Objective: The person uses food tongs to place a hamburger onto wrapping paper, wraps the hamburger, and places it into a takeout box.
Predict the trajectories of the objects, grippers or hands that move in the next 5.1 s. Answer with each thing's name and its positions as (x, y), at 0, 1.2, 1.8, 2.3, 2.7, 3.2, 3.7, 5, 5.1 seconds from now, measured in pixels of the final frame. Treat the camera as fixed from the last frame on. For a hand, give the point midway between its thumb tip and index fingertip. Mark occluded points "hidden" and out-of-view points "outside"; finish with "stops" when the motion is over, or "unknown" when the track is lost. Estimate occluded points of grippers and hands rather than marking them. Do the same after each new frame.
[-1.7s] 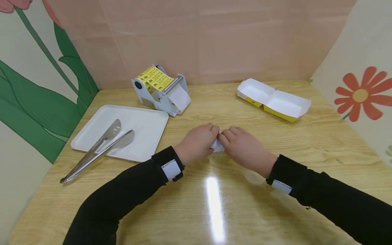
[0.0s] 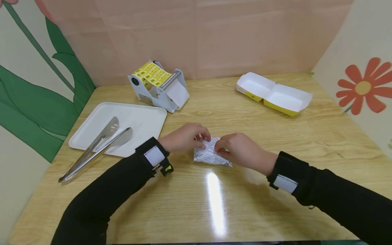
right hand: (227, 153) (227, 153) (217, 124) (203, 93) (194, 87) (188, 83) (190, 83) (184, 80) (183, 80)

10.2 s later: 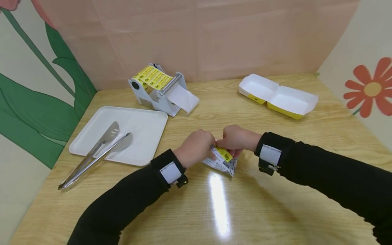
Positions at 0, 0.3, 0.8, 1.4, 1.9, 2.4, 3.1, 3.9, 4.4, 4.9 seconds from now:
yellow sticker label: (224, 153) (224, 150) (226, 145) (223, 148) (221, 148) (220, 148) (223, 152) stops
left hand: (226, 155) (226, 154) (226, 156) (227, 155) (226, 155) (225, 154) (225, 153) (226, 154) (226, 149) (224, 139)
right hand: (232, 147) (233, 144) (236, 134) (245, 154) (236, 141) (236, 152) (243, 161) (244, 162) (232, 153) unknown

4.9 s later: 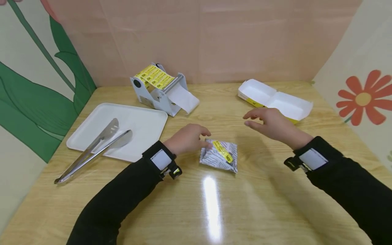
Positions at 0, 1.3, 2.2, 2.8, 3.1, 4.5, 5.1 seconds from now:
hamburger wrapped in printed paper: (219, 156) (218, 156) (218, 157) (218, 157) (216, 159) (193, 143) (192, 125)
yellow and white clamshell takeout box: (274, 100) (270, 96) (263, 95) (254, 106) (251, 111) (233, 148) (216, 153)
yellow sticker label: (223, 152) (223, 153) (222, 152) (221, 153) (220, 155) (198, 146) (193, 131)
left hand: (222, 140) (223, 143) (223, 143) (223, 145) (221, 148) (203, 135) (201, 123)

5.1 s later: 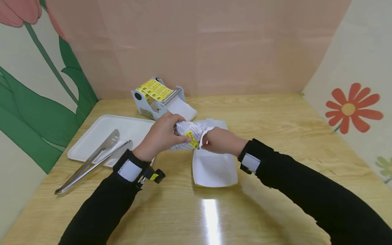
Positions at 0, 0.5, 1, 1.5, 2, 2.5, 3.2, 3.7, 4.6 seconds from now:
hamburger wrapped in printed paper: (190, 135) (216, 139) (222, 140) (220, 151) (217, 164) (217, 167) (215, 160) (212, 159) (212, 159)
yellow and white clamshell takeout box: (214, 159) (214, 143) stops
left hand: (199, 132) (218, 144) (220, 147) (220, 151) (221, 164) (221, 169) (219, 155) (201, 143) (205, 142)
right hand: (215, 147) (238, 134) (240, 142) (240, 154) (233, 165) (232, 170) (232, 158) (245, 145) (234, 142)

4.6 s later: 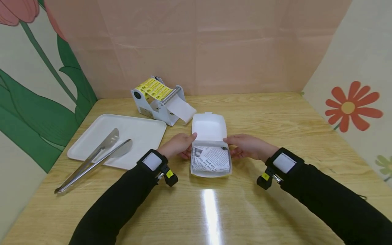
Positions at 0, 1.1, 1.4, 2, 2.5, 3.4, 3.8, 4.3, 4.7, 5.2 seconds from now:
left hand: (205, 141) (201, 134) (201, 136) (202, 138) (201, 140) (208, 154) (210, 154) (209, 148) (207, 145) (205, 145)
right hand: (234, 140) (238, 134) (239, 136) (237, 139) (239, 142) (236, 155) (235, 155) (234, 149) stops

